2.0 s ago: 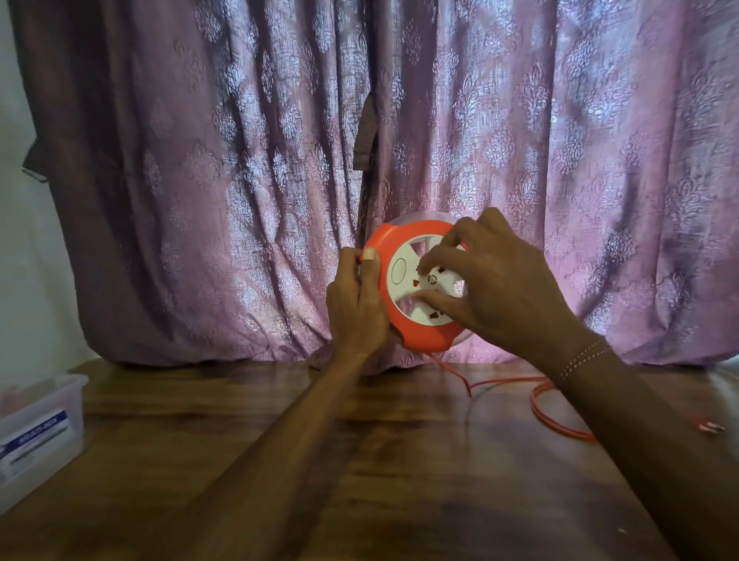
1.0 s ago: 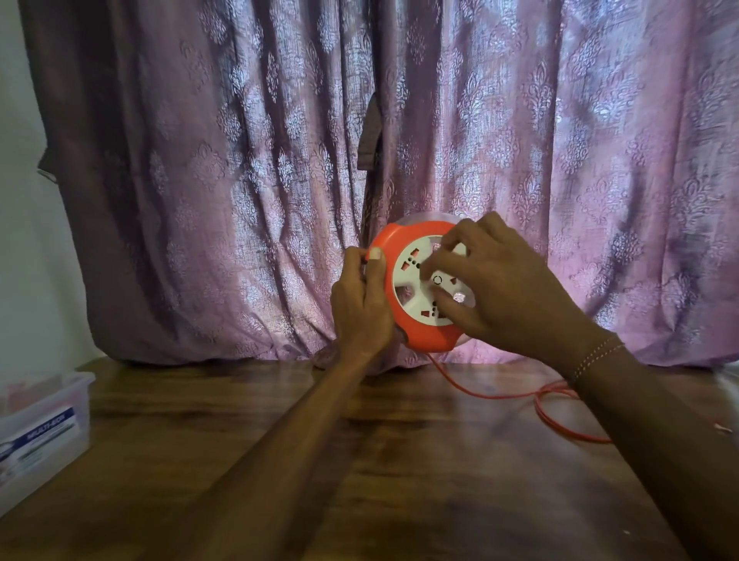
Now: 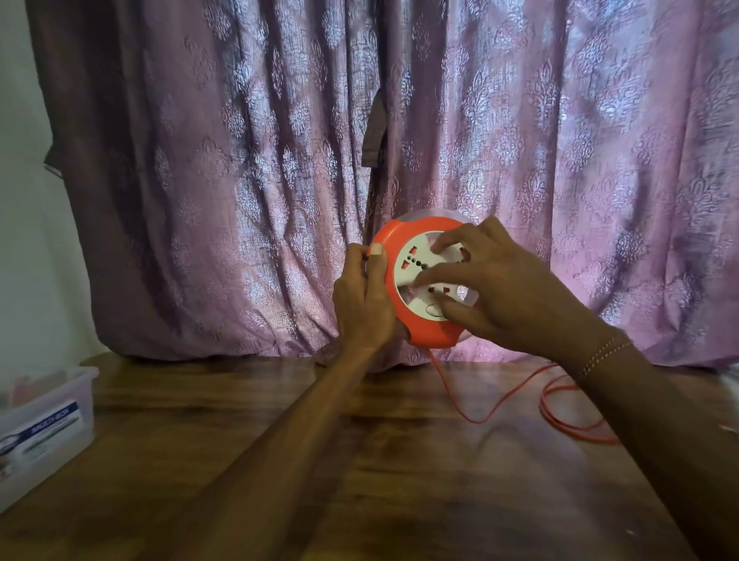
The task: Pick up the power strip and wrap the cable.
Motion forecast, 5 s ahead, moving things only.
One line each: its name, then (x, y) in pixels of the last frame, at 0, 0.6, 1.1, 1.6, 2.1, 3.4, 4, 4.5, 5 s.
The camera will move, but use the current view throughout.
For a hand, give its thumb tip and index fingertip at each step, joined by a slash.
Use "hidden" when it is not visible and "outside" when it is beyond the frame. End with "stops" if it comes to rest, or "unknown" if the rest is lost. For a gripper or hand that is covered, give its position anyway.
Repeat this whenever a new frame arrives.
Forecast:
right hand: (435, 296)/(420, 281) (417, 291)/(440, 247) (445, 300)/(418, 275) (433, 308)/(419, 258) (415, 279)/(453, 236) (475, 302)/(414, 298) (411, 301)/(421, 247) (456, 301)/(411, 304) (419, 307)/(419, 254)

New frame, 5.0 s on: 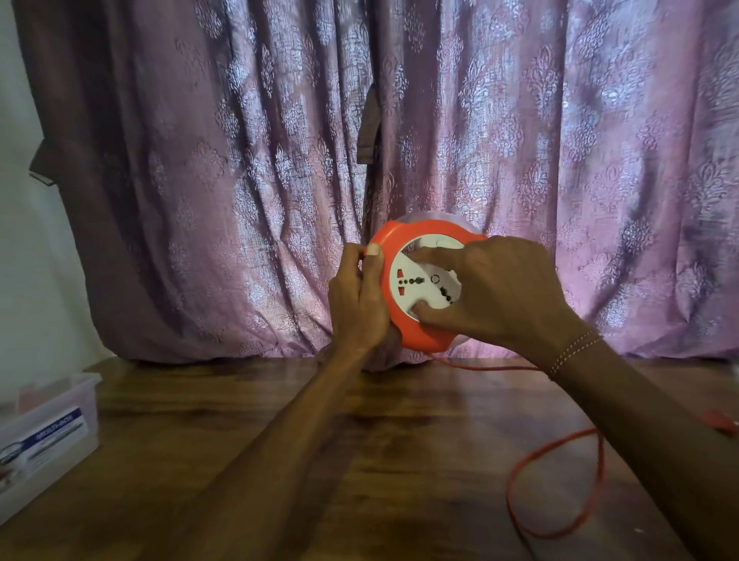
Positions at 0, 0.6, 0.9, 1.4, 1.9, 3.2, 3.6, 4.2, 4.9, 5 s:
right hand: (415, 305)/(414, 251) (469, 293)/(433, 306) (452, 294)/(411, 301) (406, 289)/(448, 253) (451, 305)/(400, 294) (410, 296)/(420, 243) (422, 290)/(422, 262) (431, 302)/(403, 274) (454, 305)/(405, 287) (462, 307)/(399, 288)

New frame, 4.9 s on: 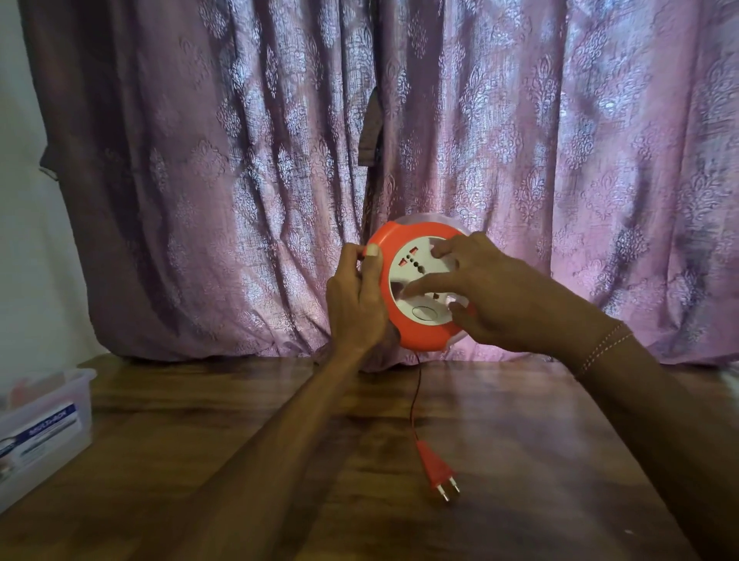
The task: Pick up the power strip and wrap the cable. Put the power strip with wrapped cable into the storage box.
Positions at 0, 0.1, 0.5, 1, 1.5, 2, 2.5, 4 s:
round orange and white power strip reel: (428, 282) (428, 282) (432, 282) (427, 281) (431, 286) (429, 289) (421, 290) (156, 386)
clear plastic storage box with label: (38, 434) (38, 434) (38, 434) (38, 434) (38, 434) (38, 434) (38, 434) outside
left hand: (370, 245)/(376, 267) (371, 245)/(377, 267) (372, 244)/(377, 267) (372, 244)/(376, 268) (379, 246)/(381, 266) (380, 246)/(380, 269) (368, 245)/(369, 272) (5, 457)/outside
right hand: (453, 308)/(404, 288) (460, 310)/(399, 289) (407, 299)/(417, 244) (452, 302)/(413, 302) (442, 314)/(407, 302) (444, 318)/(405, 292) (442, 277)/(479, 237) (125, 419)/(168, 374)

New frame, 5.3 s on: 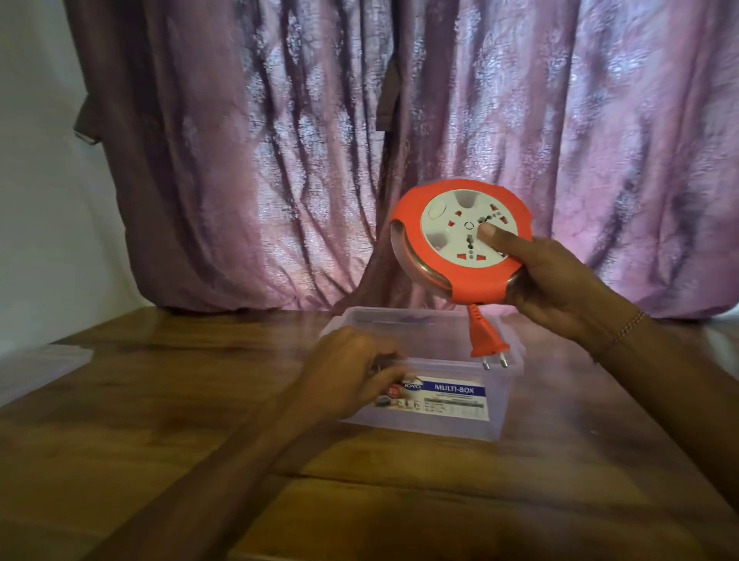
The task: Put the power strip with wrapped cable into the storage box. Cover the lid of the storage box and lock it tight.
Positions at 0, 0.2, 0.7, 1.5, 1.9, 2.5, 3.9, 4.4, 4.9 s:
round orange and white power strip reel: (462, 241) (468, 244) (438, 334) (421, 364) (417, 358) stops
clear plastic storage box with label: (421, 376) (446, 383) (435, 385) stops
clear plastic box lid: (32, 370) (32, 370) (32, 370) (32, 370) (32, 370) (32, 370) outside (66, 252) (412, 257)
left hand: (413, 365)/(399, 367) (438, 372)/(428, 372) (438, 380)/(428, 365) (451, 379)/(441, 362) (412, 364)/(400, 320) (69, 380)/(21, 342) outside outside/(20, 252) (302, 240)/(318, 239)
right hand: (479, 235)/(466, 232) (488, 235)/(477, 231) (452, 332)/(440, 334) (438, 365)/(457, 359) (404, 328)/(428, 293) (105, 336)/(142, 310) (98, 278)/(116, 298) (274, 172)/(240, 223) (489, 237)/(478, 236)

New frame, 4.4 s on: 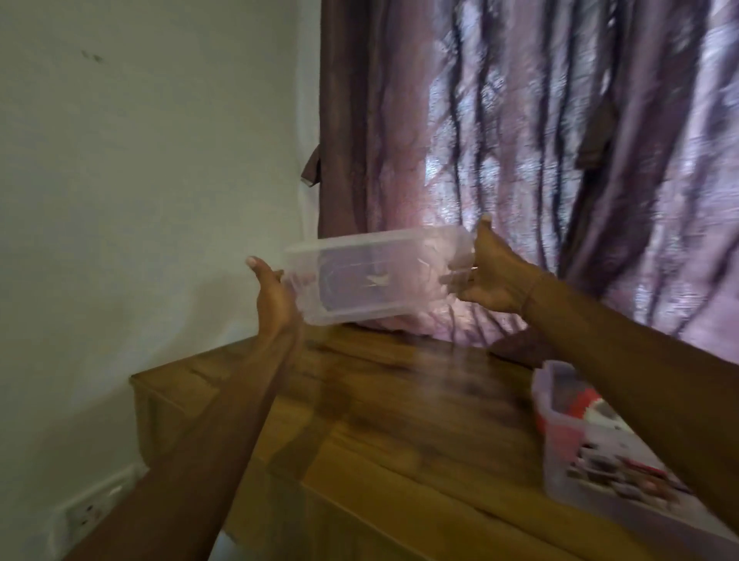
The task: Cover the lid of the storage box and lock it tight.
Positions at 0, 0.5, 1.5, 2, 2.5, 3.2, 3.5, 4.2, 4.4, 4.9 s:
round orange and white power strip reel: (606, 434) (606, 434) (606, 434) (606, 434) (606, 434) (606, 434) (606, 434) (614, 421) (527, 403) (326, 356)
clear plastic storage box with label: (635, 468) (635, 468) (635, 468) (635, 468) (635, 468) (635, 468) (635, 468) (638, 456) (552, 428) (346, 374)
clear plastic box lid: (379, 275) (692, 315) (708, 420) (711, 423) (712, 423) (710, 424) (705, 423) (677, 415) (572, 388) (343, 338)
left hand: (252, 259)/(298, 266) (518, 279)/(538, 279) (543, 372)/(578, 374) (556, 379)/(585, 381) (555, 389)/(549, 391) (555, 369)/(526, 384) (557, 373)/(532, 386) (542, 372)/(510, 395) (466, 363)/(446, 390) (278, 337)/(264, 369)
right hand: (486, 212)/(447, 256) outside outside outside outside outside outside outside (651, 383)/(652, 388) (395, 327)/(401, 326)

